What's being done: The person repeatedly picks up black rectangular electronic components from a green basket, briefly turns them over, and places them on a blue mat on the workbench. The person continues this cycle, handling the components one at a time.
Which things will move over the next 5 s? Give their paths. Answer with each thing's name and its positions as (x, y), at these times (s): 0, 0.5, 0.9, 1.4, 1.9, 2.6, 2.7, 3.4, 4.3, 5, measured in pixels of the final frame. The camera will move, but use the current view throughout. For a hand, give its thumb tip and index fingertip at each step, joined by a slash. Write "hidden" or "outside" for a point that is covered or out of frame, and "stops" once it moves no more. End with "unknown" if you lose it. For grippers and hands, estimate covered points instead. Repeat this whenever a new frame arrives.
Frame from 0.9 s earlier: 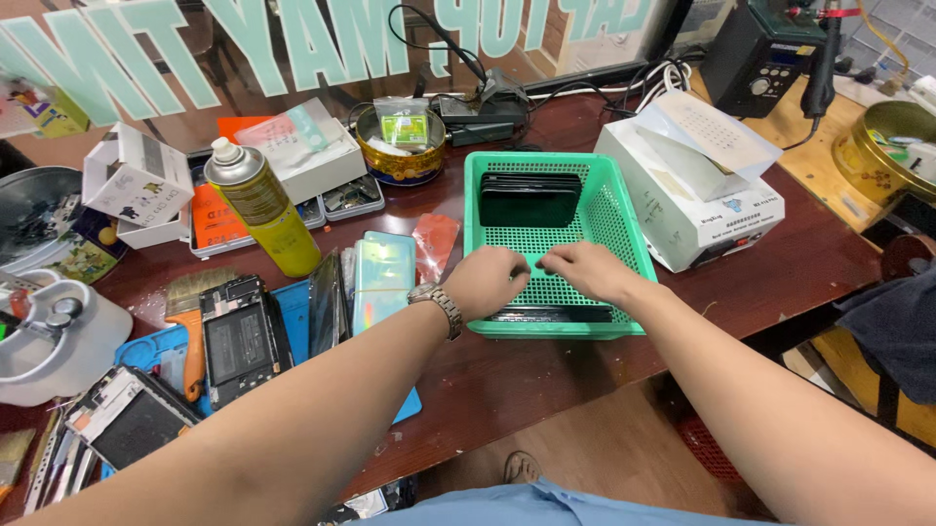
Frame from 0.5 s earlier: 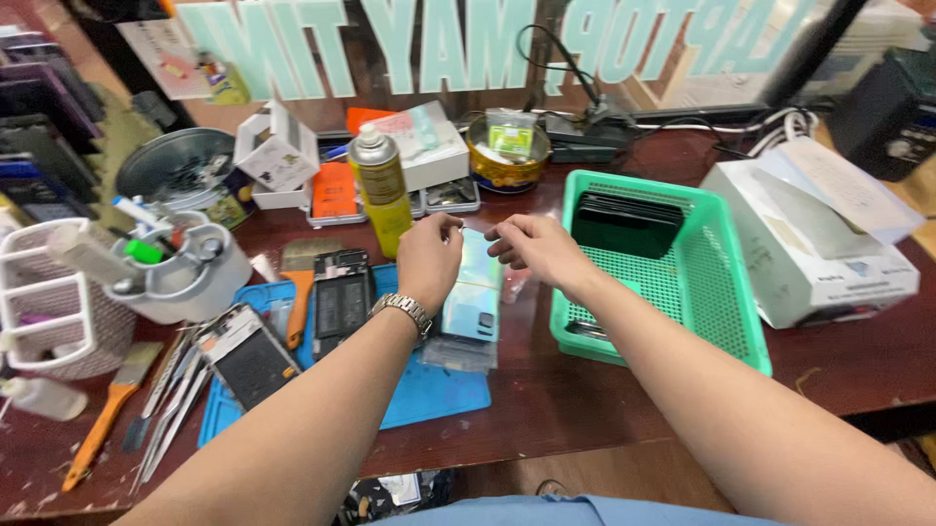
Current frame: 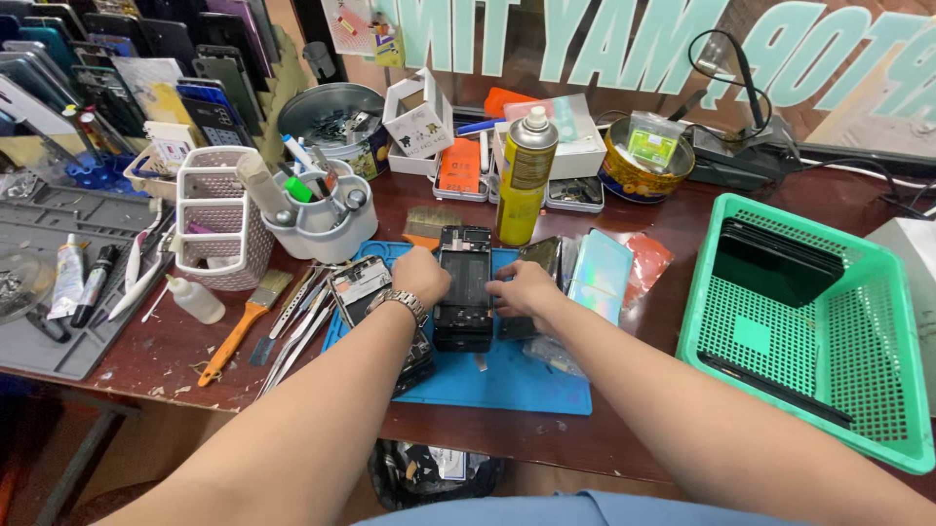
black phone screen assembly: (465, 278) (465, 284) (473, 273) (473, 223) (505, 249) (781, 251) (795, 257) (771, 271) stops
left hand: (438, 272)/(429, 271) (441, 281)/(432, 276) (453, 274)/(439, 266) (437, 183)/(498, 203) (486, 196)/(541, 241) (728, 234)/(725, 220) (751, 237)/(752, 227) (741, 231)/(754, 219) (703, 246)/(701, 236) (497, 298)/(444, 247)
right hand: (487, 288)/(494, 280) (493, 299)/(498, 283) (493, 288)/(505, 264) (483, 239)/(481, 228) (544, 190)/(538, 162) (872, 232)/(861, 218) (880, 250)/(869, 236) (824, 281)/(843, 272) (724, 235)/(716, 232) (508, 285)/(498, 281)

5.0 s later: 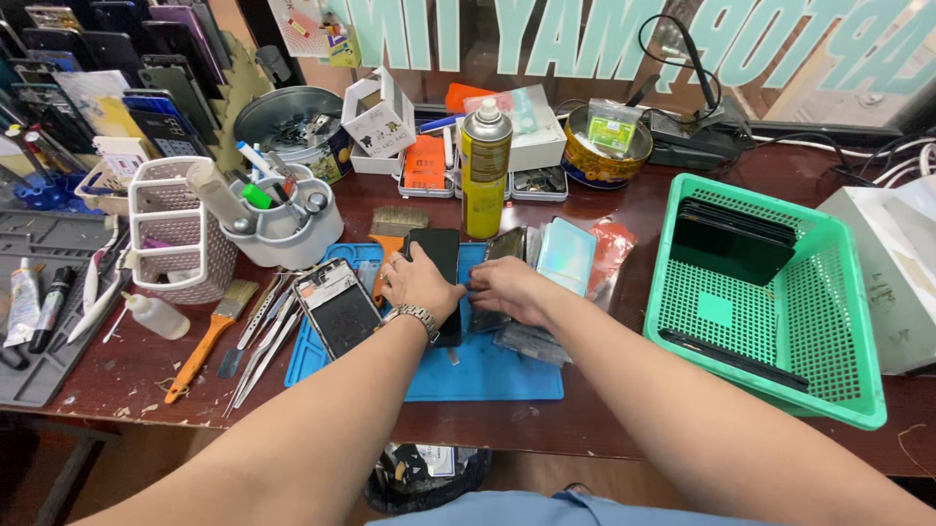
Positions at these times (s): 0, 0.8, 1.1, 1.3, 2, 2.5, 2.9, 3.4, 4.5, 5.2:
black phone screen assembly: (434, 281) (472, 244) (492, 240) (512, 241) (707, 232) (758, 245) (741, 244) (735, 256) stops
black phone screen assembly: hidden (440, 252) (440, 252) (440, 252) (440, 252) (440, 252) (440, 252) (440, 252) (438, 287) (465, 235)
left hand: (464, 290)/(408, 242) (457, 255)/(461, 235) (466, 259)/(481, 244) (487, 259)/(501, 243) (645, 200)/(642, 195) (703, 219)/(701, 216) (691, 217)/(694, 200) (706, 199)/(700, 194) (442, 267)/(409, 258) (440, 221)/(446, 213)
right hand: (474, 276)/(466, 273) (507, 225)/(495, 227) (536, 212)/(517, 220) (555, 219)/(559, 202) (776, 235)/(774, 232) (818, 260)/(810, 252) (796, 253)/(817, 237) (765, 215)/(788, 191) (452, 280)/(457, 274) (487, 233)/(481, 223)

